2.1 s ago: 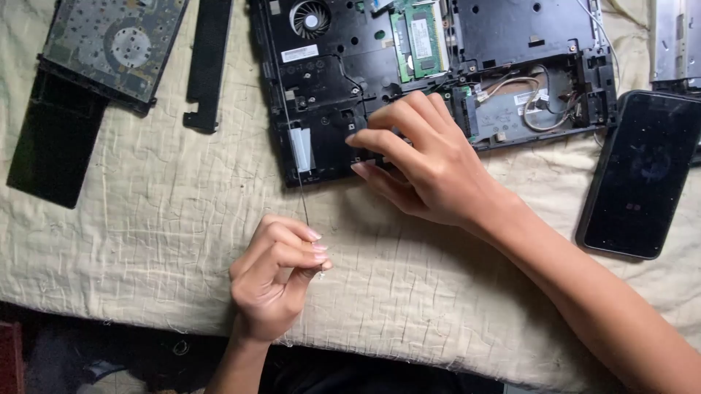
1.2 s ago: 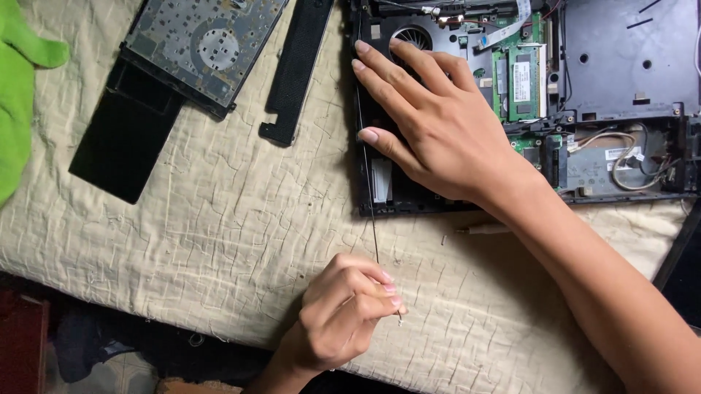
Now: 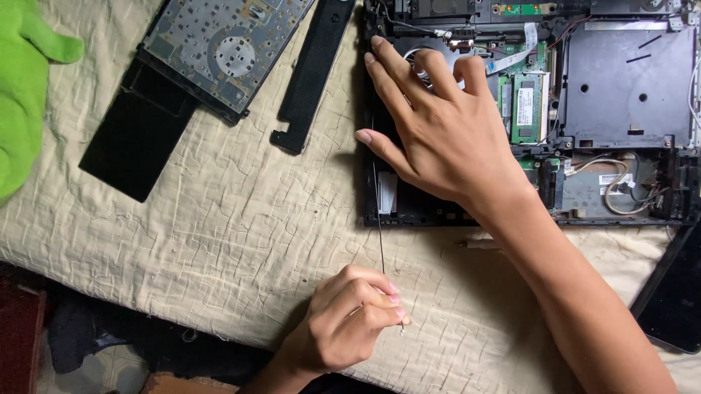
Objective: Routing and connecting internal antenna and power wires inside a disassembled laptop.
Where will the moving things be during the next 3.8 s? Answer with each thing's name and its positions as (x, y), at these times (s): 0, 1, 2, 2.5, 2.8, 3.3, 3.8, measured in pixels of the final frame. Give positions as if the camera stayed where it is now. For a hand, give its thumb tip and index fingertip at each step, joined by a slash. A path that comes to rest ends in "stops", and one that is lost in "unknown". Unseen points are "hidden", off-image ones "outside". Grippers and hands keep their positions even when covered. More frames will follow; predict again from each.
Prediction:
thin black antenna wire: (376, 188) (379, 184) (385, 166) (382, 161) (383, 163) (382, 171) (372, 174)
left hand: (399, 303)/(399, 317) (393, 307)/(394, 317) (406, 323)/(407, 320) (406, 319)/(404, 311) (408, 316)/(407, 317) (408, 300)/(407, 316) (394, 289)/(387, 306)
right hand: (358, 134)/(373, 53) (366, 121)/(376, 60) (385, 92)/(388, 54) (386, 93)/(379, 50) (387, 89)/(379, 51) (362, 111)/(384, 49) (359, 104)/(382, 38)

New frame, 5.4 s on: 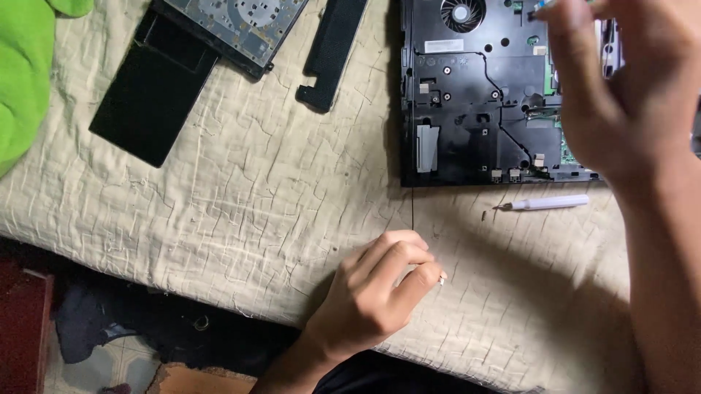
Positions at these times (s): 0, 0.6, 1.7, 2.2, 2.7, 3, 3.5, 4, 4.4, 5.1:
thin black antenna wire: (412, 137) (417, 135) (421, 131) (421, 132) (411, 134) (408, 136) (418, 89) (424, 73) (420, 65) (421, 45)
left hand: (436, 254)/(427, 271) (434, 251)/(430, 274) (455, 250)/(449, 268) (468, 260)/(463, 263) (380, 49)/(411, 18) (364, 56)/(415, 30) (367, 64)/(411, 48) (393, 69)/(414, 54) (399, 65)/(413, 58) (364, 61)/(416, 20)
right hand: (542, 5)/(547, 21) (487, 63)/(434, 42) (457, 65)/(410, 26) (469, 85)/(411, 35) (469, 102)/(413, 62) (466, 95)/(407, 60) (419, 97)/(430, 79) (434, 59)/(443, 76) (459, 76)/(440, 57) (440, 45)/(441, 54)

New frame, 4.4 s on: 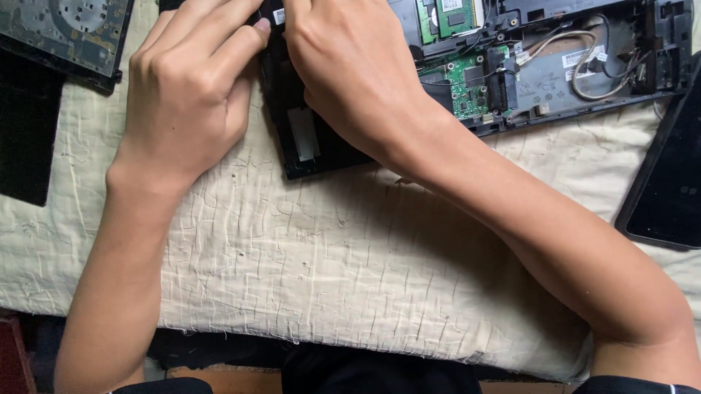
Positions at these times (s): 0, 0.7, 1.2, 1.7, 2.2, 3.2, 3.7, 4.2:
thin black antenna wire: (280, 35) (270, 10) (281, 18) (263, 25) (265, 28) (262, 8) (268, 27) (269, 14)
left hand: (247, 41)/(265, 29) (209, 45)/outside (224, 43)/(251, 15) (234, 53)/(251, 28) (227, 54)/(250, 31) (205, 48)/outside (221, 37)/(248, 34) (207, 47)/(252, 39)
right hand: (338, 36)/(303, 20) (302, 4)/(300, 16) (311, 6)/(310, 12) (274, 15)/(273, 13) (276, 27)/(287, 30) (279, 6)/(297, 9) (285, 15)/(307, 25) (302, 9)/(296, 7)

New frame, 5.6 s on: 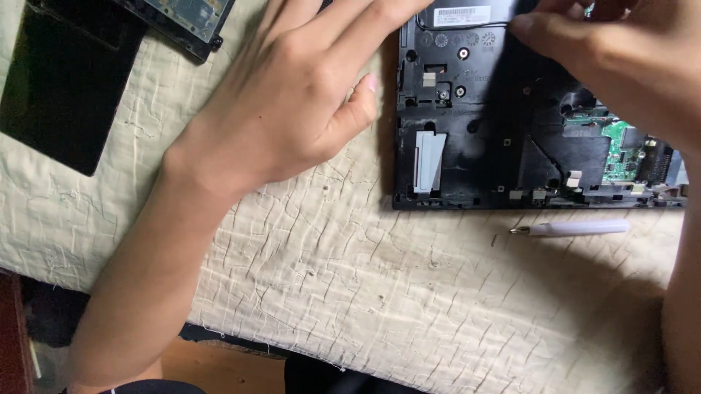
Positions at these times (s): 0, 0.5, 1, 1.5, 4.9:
thin black antenna wire: (487, 25) (501, 28) (506, 25) (511, 35) hidden
left hand: (364, 62)/outside (356, 61)/(404, 44) (348, 58)/(418, 29) (364, 51)/(420, 31) (460, 76)/(491, 40)
right hand: (522, 19)/(551, 20) (531, 30)/(554, 43) (544, 7)/(598, 43) (545, 26)/(575, 62) unknown

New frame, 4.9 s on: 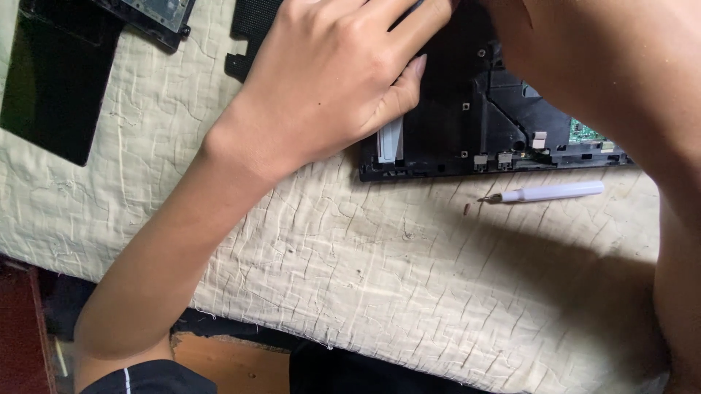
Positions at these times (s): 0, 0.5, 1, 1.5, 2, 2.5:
thin black antenna wire: hidden hidden hidden (485, 43) (470, 26) (473, 26)
left hand: (415, 51)/(436, 12) (397, 57)/(426, 8) (415, 78)/(418, 25) (410, 71)/(440, 6) (422, 68)/outside (416, 50)/outside

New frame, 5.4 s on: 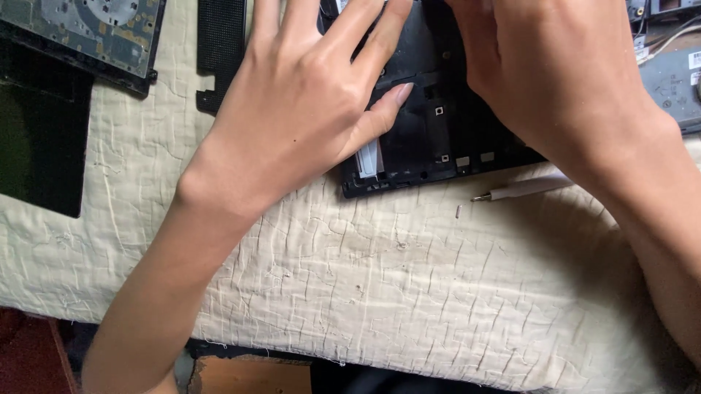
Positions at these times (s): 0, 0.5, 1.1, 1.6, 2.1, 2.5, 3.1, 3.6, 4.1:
thin black antenna wire: hidden hidden (442, 41) (453, 58) (456, 63) (466, 41) (466, 27) (462, 44) (451, 46)
left hand: (413, 85)/outside (413, 79)/outside (408, 81)/outside (398, 75)/outside (391, 76)/outside (401, 89)/(436, 16) (404, 87)/(437, 17) (421, 104)/(442, 22) (416, 98)/(438, 29)

